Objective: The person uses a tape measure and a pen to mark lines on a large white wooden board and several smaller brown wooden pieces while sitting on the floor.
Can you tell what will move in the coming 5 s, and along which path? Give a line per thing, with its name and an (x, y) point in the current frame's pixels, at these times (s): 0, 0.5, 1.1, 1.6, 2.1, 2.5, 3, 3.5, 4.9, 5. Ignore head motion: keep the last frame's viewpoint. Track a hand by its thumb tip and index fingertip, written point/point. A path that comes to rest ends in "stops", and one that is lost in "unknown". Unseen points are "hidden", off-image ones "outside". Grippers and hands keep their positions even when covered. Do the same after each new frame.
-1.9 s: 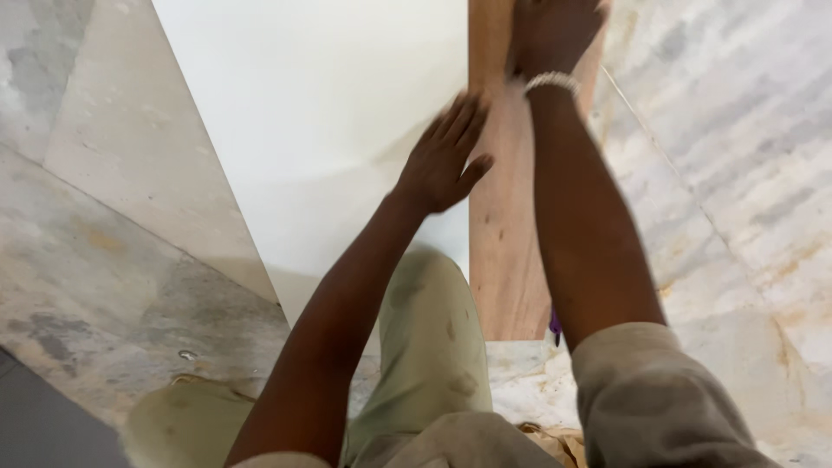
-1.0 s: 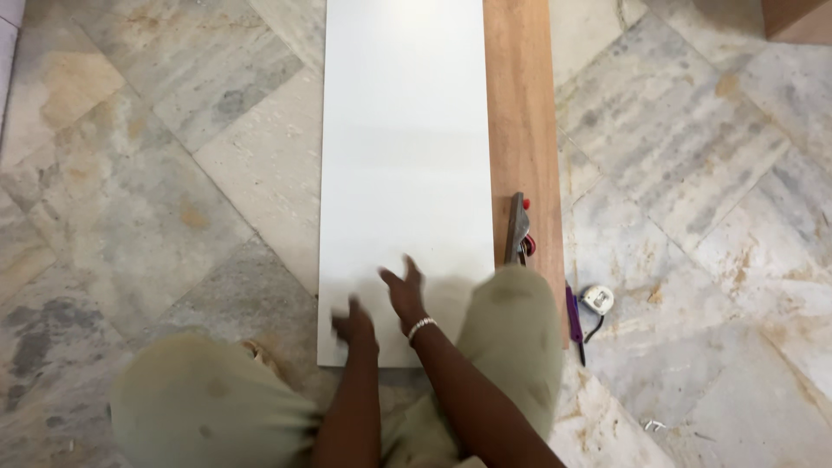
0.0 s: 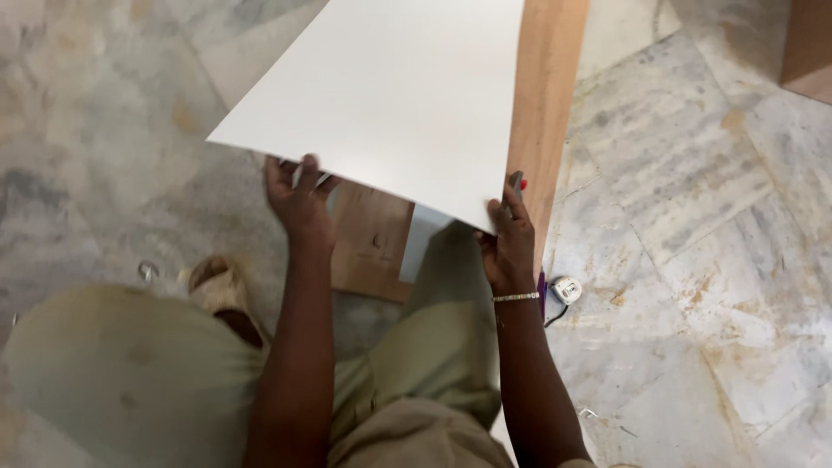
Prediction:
large white laminate sheet: (410, 85) (376, 67) (406, 87) (435, 113) (426, 78) outside (303, 46) stops
blue and white tape measure: (564, 290) (564, 290) (564, 290) (564, 290) (564, 290) (564, 290) (564, 290) (564, 290) (512, 290) (490, 296)
left hand: (310, 157)/(290, 147) (333, 201)/(273, 179) (332, 208)/(272, 128) (311, 200)/(251, 93) (292, 137)/(251, 15) (158, 10)/outside (335, 108)/(333, 93) (521, 285)/(511, 285) (519, 263)/(507, 273) (500, 285)/(492, 275)
right hand: (494, 202)/(495, 182) (391, 238)/(396, 239) (451, 193)/(435, 186) (444, 223)/(434, 207) (420, 165)/(410, 159) (410, 174)/(401, 175) (407, 151)/(399, 151) (535, 261)/(530, 256) (505, 260)/(532, 278) (479, 270)/(511, 284)

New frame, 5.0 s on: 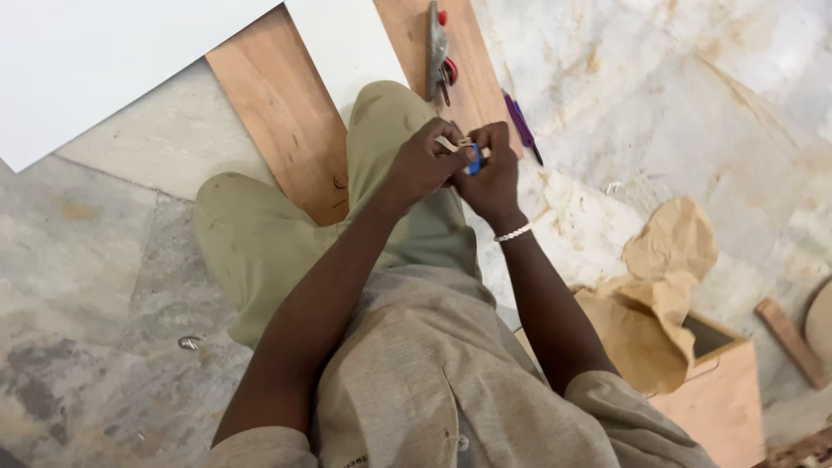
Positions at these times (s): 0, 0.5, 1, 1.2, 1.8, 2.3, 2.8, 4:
blue and white tape measure: (472, 157) (423, 249) (384, 271) (388, 223) (408, 221) (403, 158) (360, 162) (275, 222)
left hand: (473, 154)/(460, 146) (398, 286)/(394, 275) (102, 299)/(61, 302) (290, 252)/(282, 242) (25, 228)/(40, 209) (312, 186)/(330, 185) (218, 186)/(234, 175) (175, 266)/(209, 221)
right hand: (445, 153)/(482, 144) (394, 277)/(412, 258) (366, 279)/(372, 271) (360, 256)/(358, 253) (382, 239)/(392, 227) (362, 202)/(373, 193) (318, 191)/(332, 183) (184, 312)/(158, 231)

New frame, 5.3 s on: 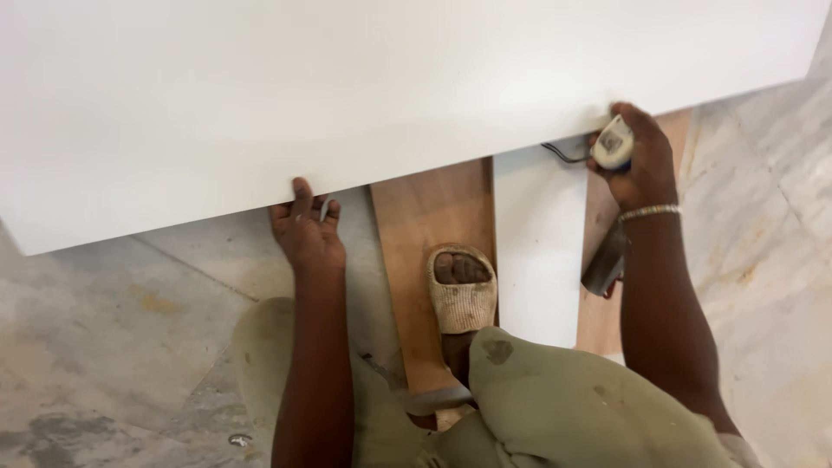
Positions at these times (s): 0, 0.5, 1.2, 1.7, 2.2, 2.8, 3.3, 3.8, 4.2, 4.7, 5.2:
large white laminate sheet: (390, 78) (297, 124) (274, 190) stops
blue and white tape measure: (614, 143) (497, 245) (442, 279) (473, 238) (519, 241) (486, 233) (513, 214) (486, 216) (477, 215) (472, 210) (463, 206)
left hand: (299, 181)/(294, 182) (208, 245)/(196, 244) (419, 273)/(404, 258) (384, 231)/(388, 233) (212, 229)/(228, 224) (281, 217)/(296, 218) (291, 224)/(307, 234) (318, 223)/(329, 231) (310, 223)/(326, 231) (307, 220)/(319, 223) (308, 217)/(318, 216)
right hand: (627, 104)/(618, 107) (482, 226)/(470, 213) (430, 305)/(441, 263) (465, 243)/(470, 235) (506, 235)/(515, 223) (470, 245)/(481, 228) (506, 194)/(515, 181) (473, 217)/(484, 204) (465, 217)/(477, 203) (457, 212)/(472, 202) (449, 212)/(460, 200)

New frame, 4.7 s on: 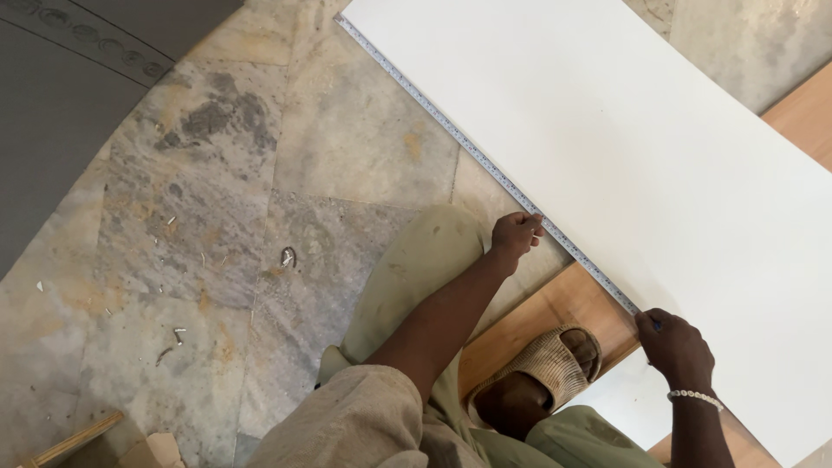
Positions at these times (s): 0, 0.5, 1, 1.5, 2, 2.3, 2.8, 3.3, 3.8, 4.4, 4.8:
large white laminate sheet: (624, 169) (624, 169) (624, 169) (624, 169) (627, 206) (602, 200) (606, 214) (624, 157) (654, 159) (630, 159) (586, 116)
blue and white tape measure: (650, 324) (642, 316) (645, 315) (642, 318) (646, 317) (650, 322) (708, 401) (639, 372) (598, 337) (538, 273) (520, 252)
narrow white board: (630, 396) (630, 396) (630, 396) (630, 396) (630, 396) (630, 396) (630, 396) (630, 396) (630, 396) (661, 399) outside
left hand: (542, 216)/(541, 226) (539, 216)/(541, 223) (539, 226)/(535, 238) (534, 216)/(532, 227) (545, 213)/(538, 215) (520, 201)/(510, 199) (503, 179)/(496, 177) (494, 185)/(490, 182) (598, 316)/(610, 304) (559, 251)/(548, 250) (533, 224)/(531, 235)
right hand: (639, 314)/(640, 324) (630, 309)/(632, 315) (637, 307)/(637, 314) (634, 308)/(638, 315) (639, 309)/(639, 317) (644, 313)/(647, 322) (690, 390)/(691, 398) (625, 348)/(664, 363) (616, 353)/(619, 331) (607, 362)/(680, 382) (671, 394)/(724, 439)

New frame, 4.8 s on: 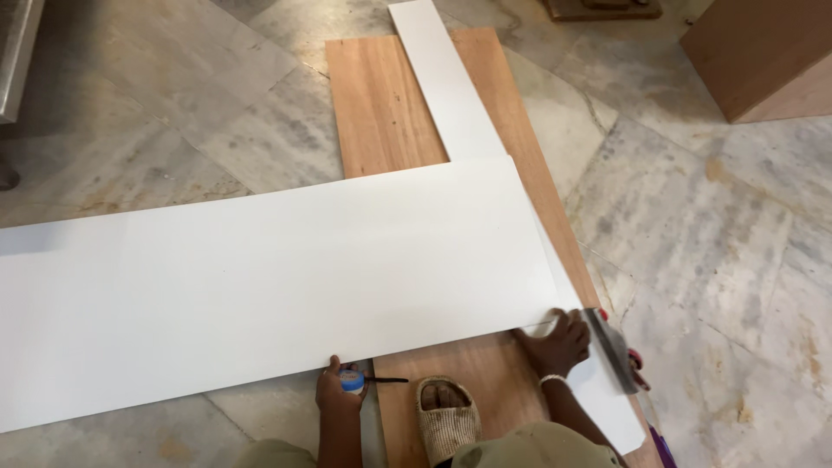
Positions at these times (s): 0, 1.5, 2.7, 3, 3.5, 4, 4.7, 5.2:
large white laminate sheet: (254, 286) (331, 274) (168, 390) (168, 390) (270, 323) (295, 288) (325, 284) (325, 284)
blue and white tape measure: (351, 381) (317, 401) (301, 451) (360, 419) (463, 365) (518, 350) (499, 368) (450, 360)
narrow white board: (539, 227) (566, 271) (466, 272) (499, 367) stops
metal hand plane with red knob: (615, 351) (641, 312) stops
left hand: (333, 356)/(343, 361) (302, 379)/(307, 375) (276, 432)/(271, 434) (369, 367)/(384, 367) (328, 354)/(321, 365) (332, 346)/(333, 360) (348, 360)/(342, 376) (412, 362)/(396, 354)
right hand: (514, 330)/(559, 312) (568, 363)/(619, 317) (506, 400)/(530, 346) (360, 398)/(351, 375) (448, 366)/(448, 342) (498, 357)/(503, 331) (485, 354)/(492, 344) (441, 372)/(436, 348)

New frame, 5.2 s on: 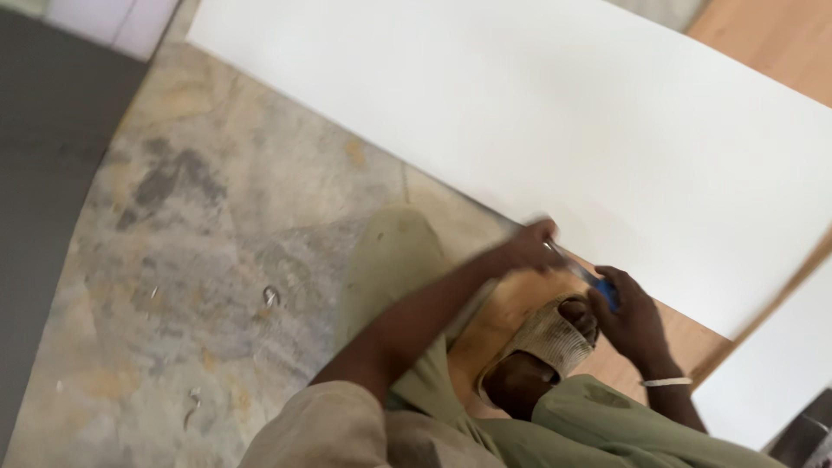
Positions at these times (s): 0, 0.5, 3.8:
blue and white tape measure: (606, 292) (629, 230) hidden
left hand: (571, 262)/(556, 242) (568, 188)/(575, 189) (806, 161)/(820, 127)
right hand: (592, 294)/(602, 272) (619, 222)/(620, 226) unknown

